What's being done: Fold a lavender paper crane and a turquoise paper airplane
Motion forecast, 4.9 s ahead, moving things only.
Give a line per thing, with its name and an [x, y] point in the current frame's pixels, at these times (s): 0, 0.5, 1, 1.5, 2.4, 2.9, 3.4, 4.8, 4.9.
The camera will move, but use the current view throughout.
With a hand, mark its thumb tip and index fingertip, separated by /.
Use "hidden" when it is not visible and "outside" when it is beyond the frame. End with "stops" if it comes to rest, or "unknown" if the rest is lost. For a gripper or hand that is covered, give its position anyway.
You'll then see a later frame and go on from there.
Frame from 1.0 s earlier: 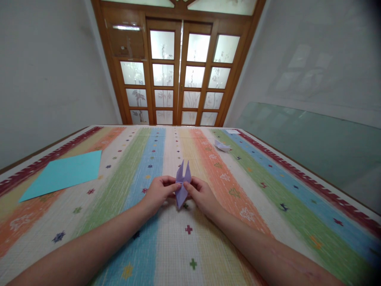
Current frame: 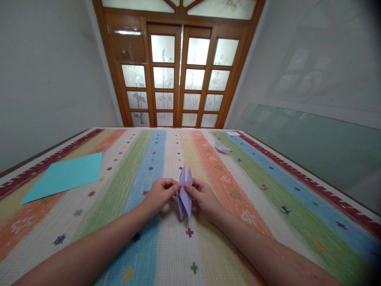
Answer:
lavender paper crane: [185, 193] [186, 193] [185, 197] [187, 198] [185, 203] [191, 209] [195, 211] [195, 207] [195, 207]
left hand: [182, 184]/[181, 192] [185, 189]/[181, 196] [180, 182]/[178, 183] [181, 183]/[175, 178] [169, 169]/[170, 173] [179, 200]/[179, 198] [176, 188]/[173, 190] [177, 191]/[179, 187] [178, 191]/[178, 187]
right hand: [184, 185]/[182, 187] [183, 186]/[181, 188] [179, 192]/[180, 194] [179, 191]/[180, 195] [177, 198]/[183, 203] [181, 207]/[185, 209] [190, 211]/[196, 211] [187, 199]/[188, 204] [187, 201]/[188, 205]

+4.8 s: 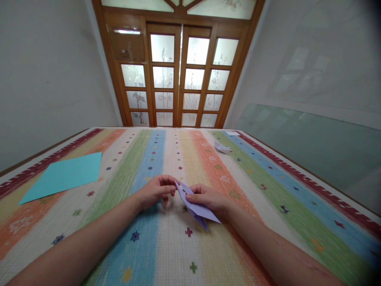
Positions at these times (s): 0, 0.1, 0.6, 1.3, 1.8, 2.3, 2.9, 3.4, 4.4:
left hand: [177, 191]/[178, 187] [177, 191]/[178, 187] [178, 191]/[178, 188] [177, 183]/[177, 183] [180, 185]/[181, 188] [179, 188]/[184, 187] [180, 190]/[185, 189] [179, 190]/[185, 189] [183, 186]/[183, 189]
right hand: [187, 198]/[188, 204] [187, 200]/[187, 205] [185, 202]/[186, 206] [182, 195]/[182, 195] [183, 189]/[183, 192] [184, 187]/[183, 189] stops

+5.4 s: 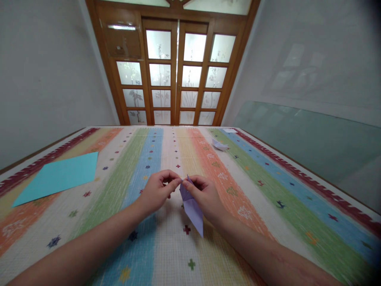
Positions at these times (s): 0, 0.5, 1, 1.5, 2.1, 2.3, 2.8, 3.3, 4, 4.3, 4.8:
lavender paper crane: [190, 204] [183, 184] [184, 179] [181, 185] [189, 198] [189, 203] [189, 205] [187, 205] [190, 201] stops
left hand: [182, 181]/[180, 184] [168, 165]/[167, 166] [183, 185]/[183, 184] [183, 185]/[182, 183] [179, 176]/[178, 176] [182, 181]/[181, 181] [180, 184]/[179, 183] [180, 182]/[180, 184] [177, 187]/[183, 188] [177, 190]/[184, 189] [183, 187]/[184, 185]
right hand: [183, 183]/[181, 185] [182, 183]/[181, 182] [183, 185]/[180, 179] [183, 184]/[183, 177] [185, 178]/[182, 187] [182, 183]/[179, 193] [181, 185]/[180, 196] [181, 185]/[180, 190] [182, 186]/[181, 186] [183, 187]/[183, 188] [186, 183]/[184, 186]

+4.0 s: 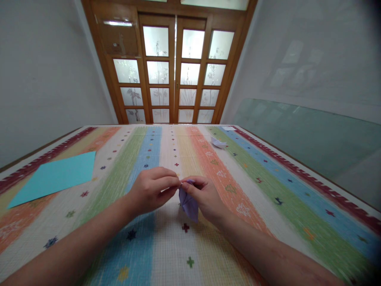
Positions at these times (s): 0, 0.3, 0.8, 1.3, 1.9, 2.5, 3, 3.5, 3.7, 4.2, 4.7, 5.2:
lavender paper crane: [189, 199] [189, 199] [191, 197] [184, 190] [177, 187] [173, 202] [184, 175] [181, 178] [182, 181] [181, 183] [181, 180] [181, 180]
left hand: [175, 186]/[181, 186] [176, 188]/[182, 187] [181, 185]/[182, 183] [174, 170]/[173, 174] [171, 168]/[171, 172] [176, 179]/[176, 182] [168, 169]/[174, 173] [177, 183]/[171, 194] [177, 186]/[172, 196] [176, 187]/[171, 195] [175, 185]/[170, 193] [174, 184]/[170, 192]
right hand: [180, 185]/[179, 185] [181, 185]/[181, 187] [184, 181]/[183, 185] [181, 183]/[178, 182] [191, 169]/[182, 172] [179, 191]/[175, 186] [190, 172]/[189, 167] [190, 171]/[189, 176] [186, 174]/[186, 182] [187, 173]/[187, 184] [188, 171]/[188, 178] [189, 171]/[188, 179]

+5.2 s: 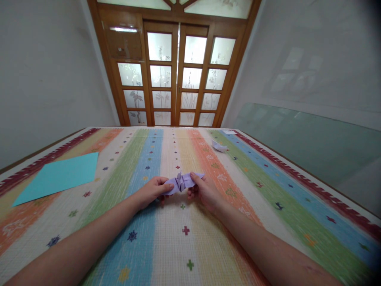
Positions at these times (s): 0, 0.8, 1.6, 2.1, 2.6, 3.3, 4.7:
left hand: [175, 186]/[171, 194] [180, 193]/[174, 197] [179, 189]/[174, 193] [177, 181]/[170, 188] [174, 179]/[173, 180] [174, 180]/[173, 175] [178, 191]/[173, 200]
right hand: [190, 174]/[189, 182] [185, 176]/[183, 186] [193, 170]/[189, 187] [184, 179]/[185, 185] [184, 181]/[184, 184] [187, 184]/[184, 184] [194, 170]/[194, 183]

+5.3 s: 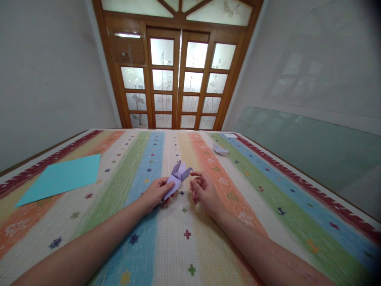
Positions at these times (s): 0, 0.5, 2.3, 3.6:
lavender paper crane: [178, 177] [185, 179] [235, 153] [235, 153]
left hand: [177, 182]/[175, 189] [164, 173]/[165, 187] [178, 192]/[176, 196] [89, 178]/[93, 174]
right hand: [192, 180]/[191, 177] [192, 176]/[193, 181] [253, 149]/[256, 149] [207, 180]/[209, 175]

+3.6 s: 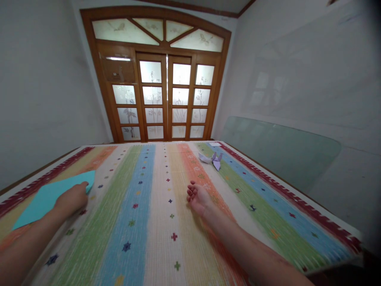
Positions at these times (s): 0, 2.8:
turquoise paper sheet: [55, 196] [166, 214]
left hand: [82, 194]/[86, 190] [161, 276]/[166, 273]
right hand: [190, 187]/[192, 182] [182, 198]/[186, 177]

